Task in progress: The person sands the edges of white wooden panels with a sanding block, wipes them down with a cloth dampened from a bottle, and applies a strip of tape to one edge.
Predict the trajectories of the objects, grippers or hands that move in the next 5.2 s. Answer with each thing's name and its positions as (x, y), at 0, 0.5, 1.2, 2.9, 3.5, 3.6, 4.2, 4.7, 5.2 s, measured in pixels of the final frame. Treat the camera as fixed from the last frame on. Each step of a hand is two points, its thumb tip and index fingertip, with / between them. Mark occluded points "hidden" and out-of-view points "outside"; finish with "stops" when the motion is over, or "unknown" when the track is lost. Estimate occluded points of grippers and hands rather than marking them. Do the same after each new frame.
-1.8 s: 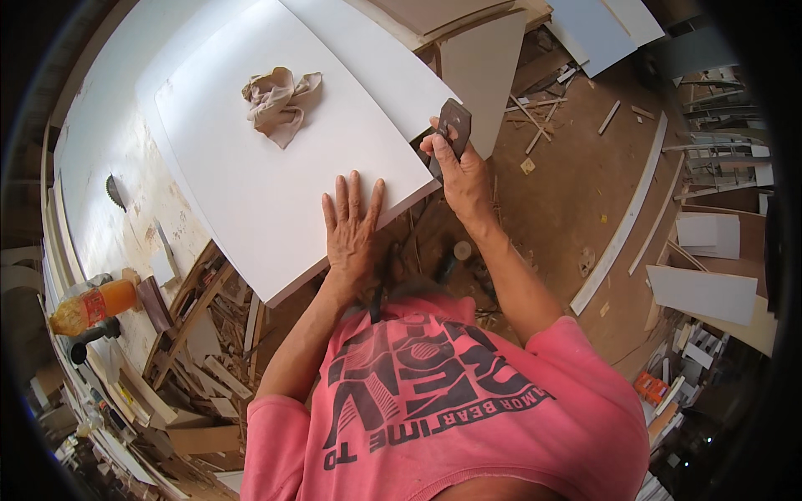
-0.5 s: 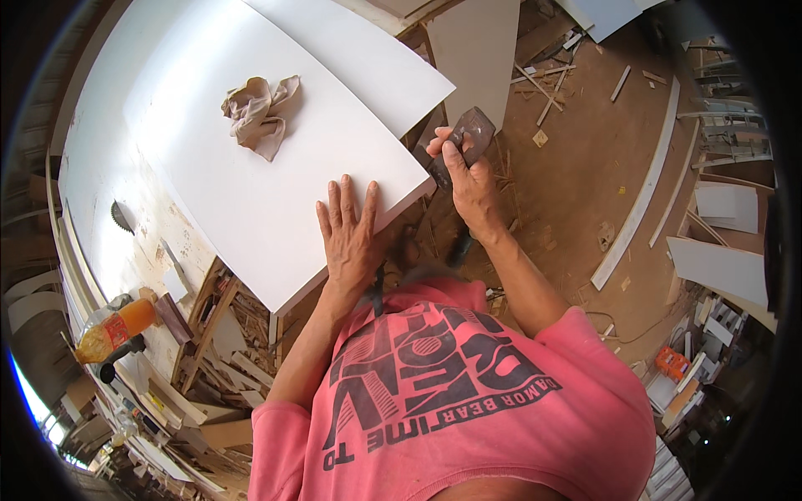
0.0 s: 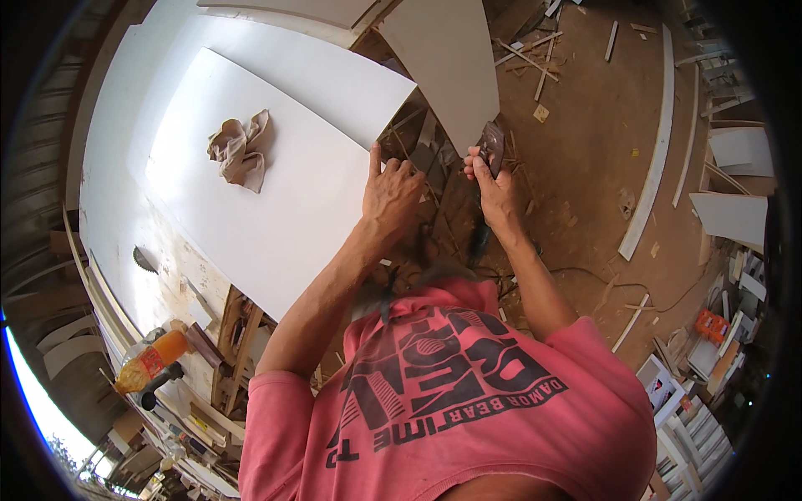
dark metal plane blade: (490, 150) (498, 179) (512, 220) (456, 178) (440, 160) (441, 154) (363, 203) (211, 248) (196, 275)
brown and white sanding block: (204, 344) (204, 344) (204, 344) (204, 344) (204, 344) (204, 344) (204, 336) (201, 358) (208, 361)
left hand: (411, 189)/(414, 181) (431, 180)/(426, 180) (337, 279)/(337, 258) (276, 249)/(255, 234) (277, 275)/(253, 266) (275, 280)/(253, 271) (224, 331)/(204, 332) (223, 362)/(203, 352) (236, 370)/(225, 330)
right hand: (477, 159)/(468, 152) (485, 187)/(478, 181) (499, 220)/(499, 208) (433, 197)/(445, 152) (414, 172)/(422, 151) (416, 169)/(424, 148) (327, 225)/(335, 201) (195, 263)/(195, 227) (221, 363)/(224, 318)

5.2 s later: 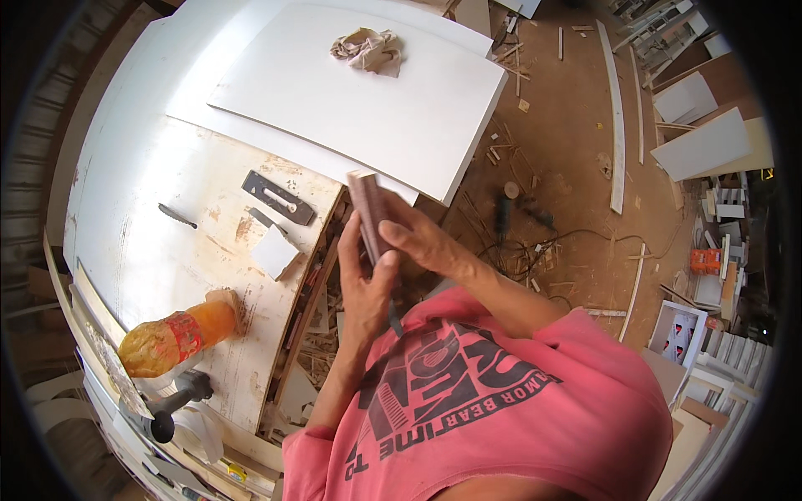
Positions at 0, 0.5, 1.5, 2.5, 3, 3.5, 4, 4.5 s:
brown and white sanding block: (370, 217) (519, 151) (462, 112) (454, 147) (470, 111) (477, 61) (476, 59) (463, 108)
left hand: (392, 253)/(357, 216) (409, 145)/(386, 121) unknown
right hand: (384, 226)/(363, 193) (507, 146)/(509, 123) (449, 130)/(461, 105) (441, 183)/(445, 149) (455, 148)/(456, 118) (465, 83)/(471, 60) (466, 82)/(474, 60) (451, 134)/(462, 108)

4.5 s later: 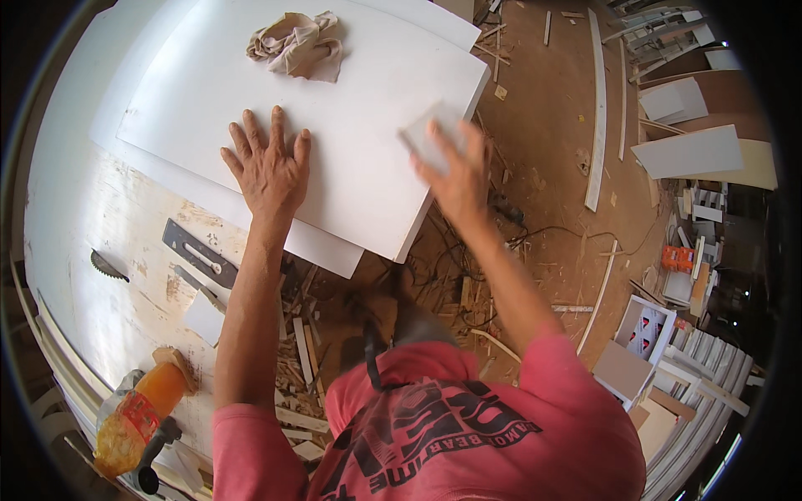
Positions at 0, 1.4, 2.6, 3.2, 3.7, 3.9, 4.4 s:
brown and white sanding block: (434, 138) (387, 214) (405, 186) (467, 57) (439, 107) (428, 104) (350, 323)
left hand: (303, 135)/(274, 109) (311, 130)/(282, 102) (295, 150)/(270, 121) (298, 144)/(275, 114) unknown
right hand: (414, 163)/(433, 128) (373, 236)/(380, 199) (398, 219)/(396, 178) (454, 81)/(467, 53) (425, 138)/(434, 103) (420, 134)/(424, 100) (364, 348)/(346, 314)

